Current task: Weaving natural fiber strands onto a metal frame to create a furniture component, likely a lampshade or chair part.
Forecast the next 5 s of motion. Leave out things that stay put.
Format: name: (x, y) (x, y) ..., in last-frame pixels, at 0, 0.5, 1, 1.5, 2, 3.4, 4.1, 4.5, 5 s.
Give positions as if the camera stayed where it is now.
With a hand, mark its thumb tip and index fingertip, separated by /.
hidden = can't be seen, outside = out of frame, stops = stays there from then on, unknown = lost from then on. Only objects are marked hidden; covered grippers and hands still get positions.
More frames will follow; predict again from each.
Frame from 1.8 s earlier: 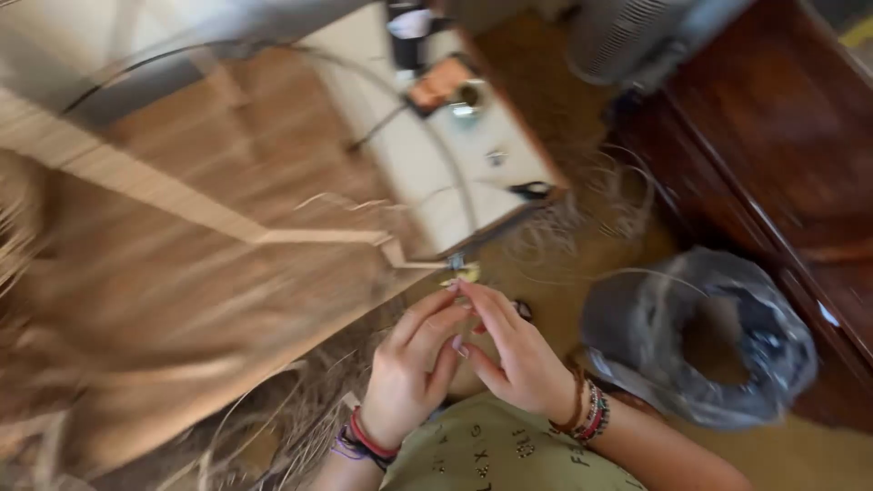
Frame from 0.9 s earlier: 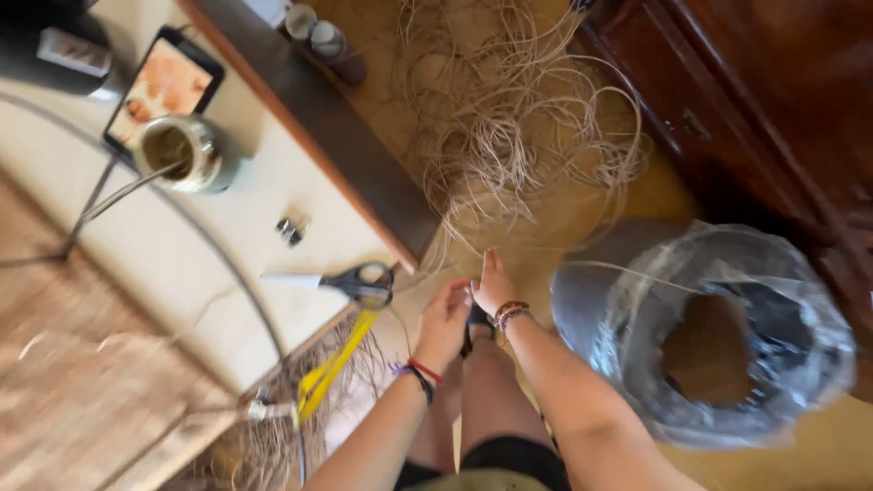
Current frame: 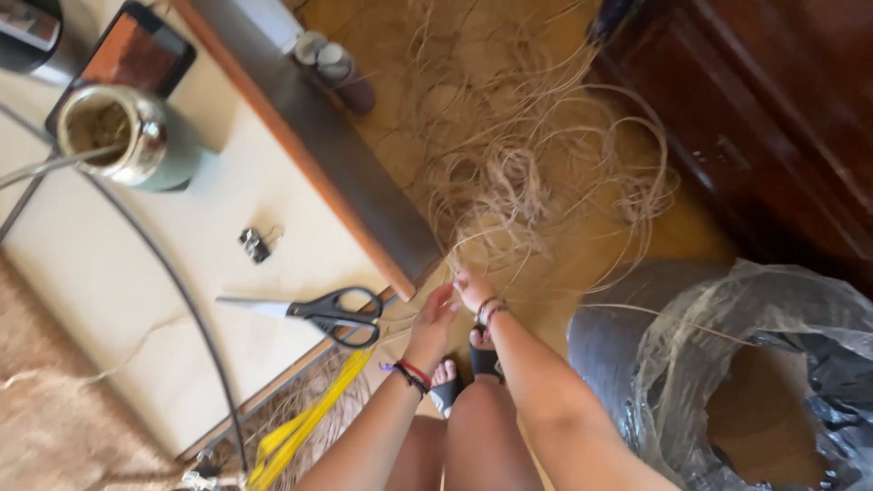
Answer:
long tan fiber strand: (471, 252) (519, 251) (631, 205) (859, 382) (766, 233) (869, 84) outside outside outside
left hand: (454, 305)/(449, 283) (502, 279)/(523, 265) (564, 282)/(649, 269) (734, 248)/(796, 235) (809, 146)/outside outside outside (621, 106)/(631, 144) outside
right hand: (449, 280)/(453, 276) (544, 323)/(533, 312) (799, 249)/(798, 231) unknown

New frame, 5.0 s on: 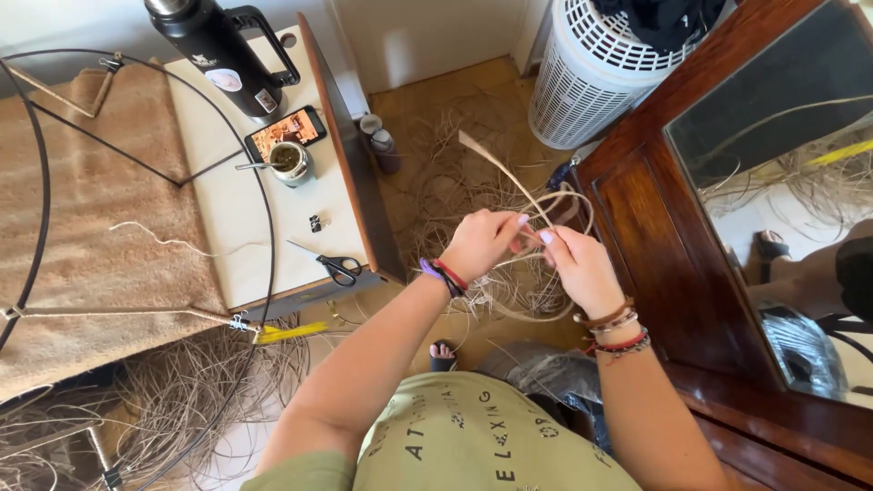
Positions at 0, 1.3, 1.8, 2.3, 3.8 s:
long tan fiber strand: (539, 232) (532, 241) (516, 219) (523, 207) (516, 239)
left hand: (524, 219)/(529, 236) (470, 199)/(465, 198) (446, 184)/(446, 196) (449, 166)/(449, 181) (486, 218)/(481, 218)
right hand: (547, 235)/(539, 246) (616, 217)/(597, 216) (594, 235)/(578, 236) (612, 224)/(594, 222) (576, 241)/(565, 234)

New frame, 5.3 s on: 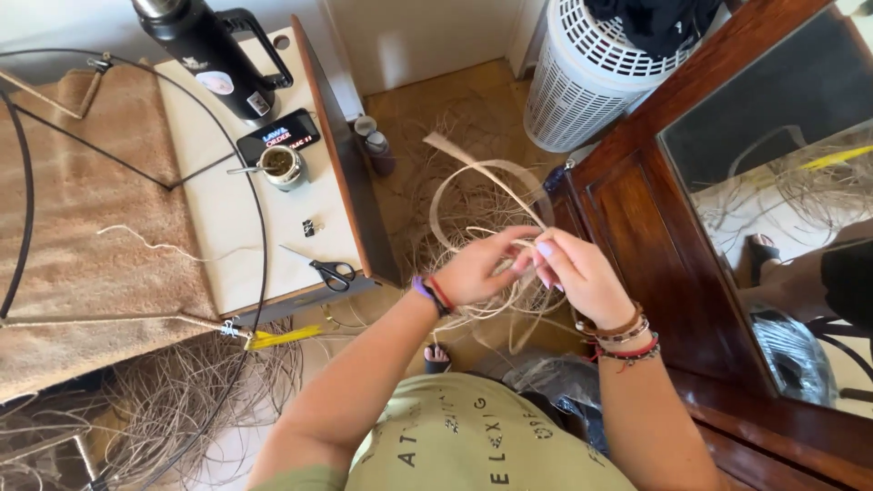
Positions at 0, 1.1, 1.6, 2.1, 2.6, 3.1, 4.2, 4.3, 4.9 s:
long tan fiber strand: (518, 243) (511, 244) (524, 231) (523, 229) (515, 258) (514, 239) (497, 230) (491, 232) (512, 227)
left hand: (526, 274)/(542, 232) (527, 246)/(519, 245) (478, 222)/(474, 217) (521, 221)/(510, 224) (546, 229)/(543, 223) (534, 226)/(524, 226) (506, 237)/(500, 236) (515, 238)/(509, 236) (511, 221)/(507, 223)
right hand: (538, 242)/(530, 265) (538, 242)/(532, 229) (613, 238)/(600, 255) (564, 241)/(547, 232) (559, 243)/(540, 222) (544, 244)/(531, 220) (540, 238)/(533, 215) (523, 246)/(516, 230) (544, 241)/(533, 249)

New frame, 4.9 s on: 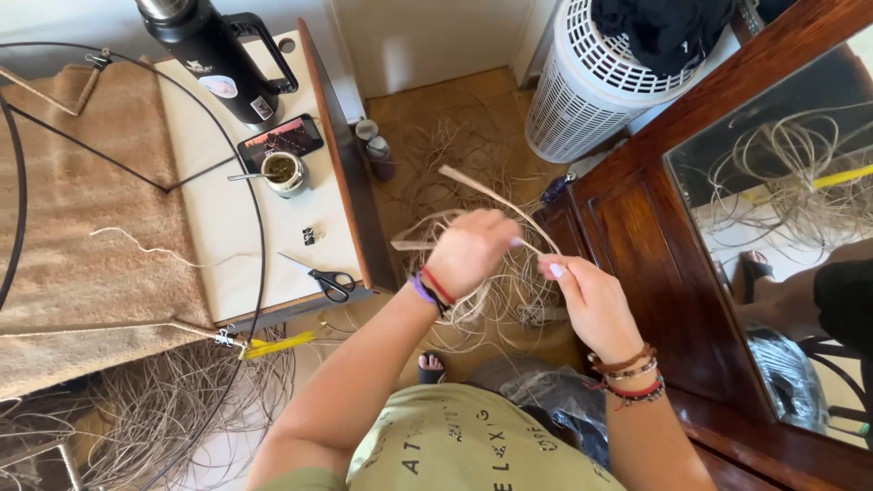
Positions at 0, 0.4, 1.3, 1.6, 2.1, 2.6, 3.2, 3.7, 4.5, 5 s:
long tan fiber strand: (518, 245) (506, 236) (463, 279) (394, 304) (275, 388) (87, 462) outside outside outside outside
left hand: (516, 238)/(512, 240) (452, 213)/(447, 213) (449, 276)/(448, 273) (365, 316)/(362, 314) (245, 416)/(258, 408) outside outside outside outside outside
right hand: (552, 262)/(539, 270) (593, 272)/(576, 284) (501, 281)/(476, 281) (444, 299)/(421, 305) (314, 383)/(298, 394) (222, 435)/(208, 426) outside outside (219, 459)/(221, 453) outside

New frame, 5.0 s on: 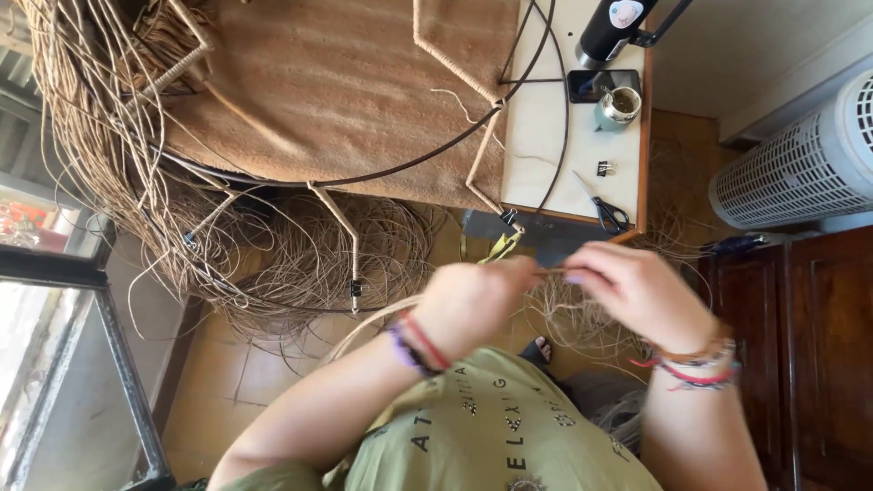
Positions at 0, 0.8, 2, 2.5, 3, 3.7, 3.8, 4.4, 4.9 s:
long tan fiber strand: (550, 271) (524, 250) (536, 260) (535, 270) (523, 270) (493, 286) (490, 283) (437, 263) (357, 236)
left hand: (529, 280)/(526, 281) (381, 277)/(425, 254) (492, 277)/(514, 264) (550, 294)/(536, 229) (492, 300)/(480, 238) (491, 309)/(481, 255) (490, 305)/(477, 273) (448, 281)/(426, 232) (305, 256)/(305, 268)
right hand: (574, 280)/(564, 271) (633, 260)/(620, 261) (569, 265)/(560, 261) (533, 272)/(526, 273) (557, 274)/(551, 272) (486, 290)/(483, 292) (477, 288)/(483, 295) (446, 260)/(449, 263) (405, 214)/(420, 226)

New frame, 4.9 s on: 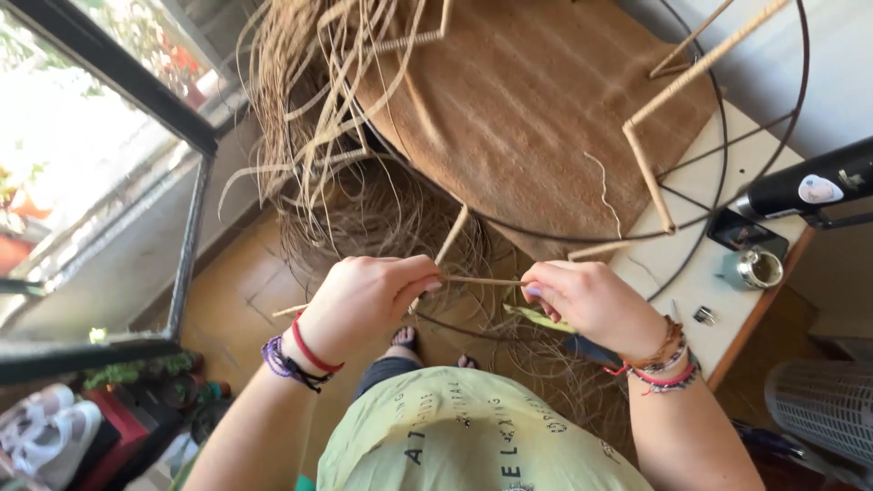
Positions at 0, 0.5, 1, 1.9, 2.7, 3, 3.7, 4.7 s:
long tan fiber strand: (483, 281) (444, 180) (488, 117) outside outside outside (691, 34) (645, 45)
left hand: (434, 276)/(426, 284) (387, 151)/(372, 164) (423, 106)/(405, 133) outside outside outside (666, 79)/(646, 84) (641, 43)/(609, 73)
right hand: (532, 284)/(538, 301) (493, 209)/(496, 225) (559, 134)/(548, 117) outside (735, 41)/(722, 102) (733, 60)/(709, 50) (667, 106)/(662, 101) (652, 72)/(633, 83)

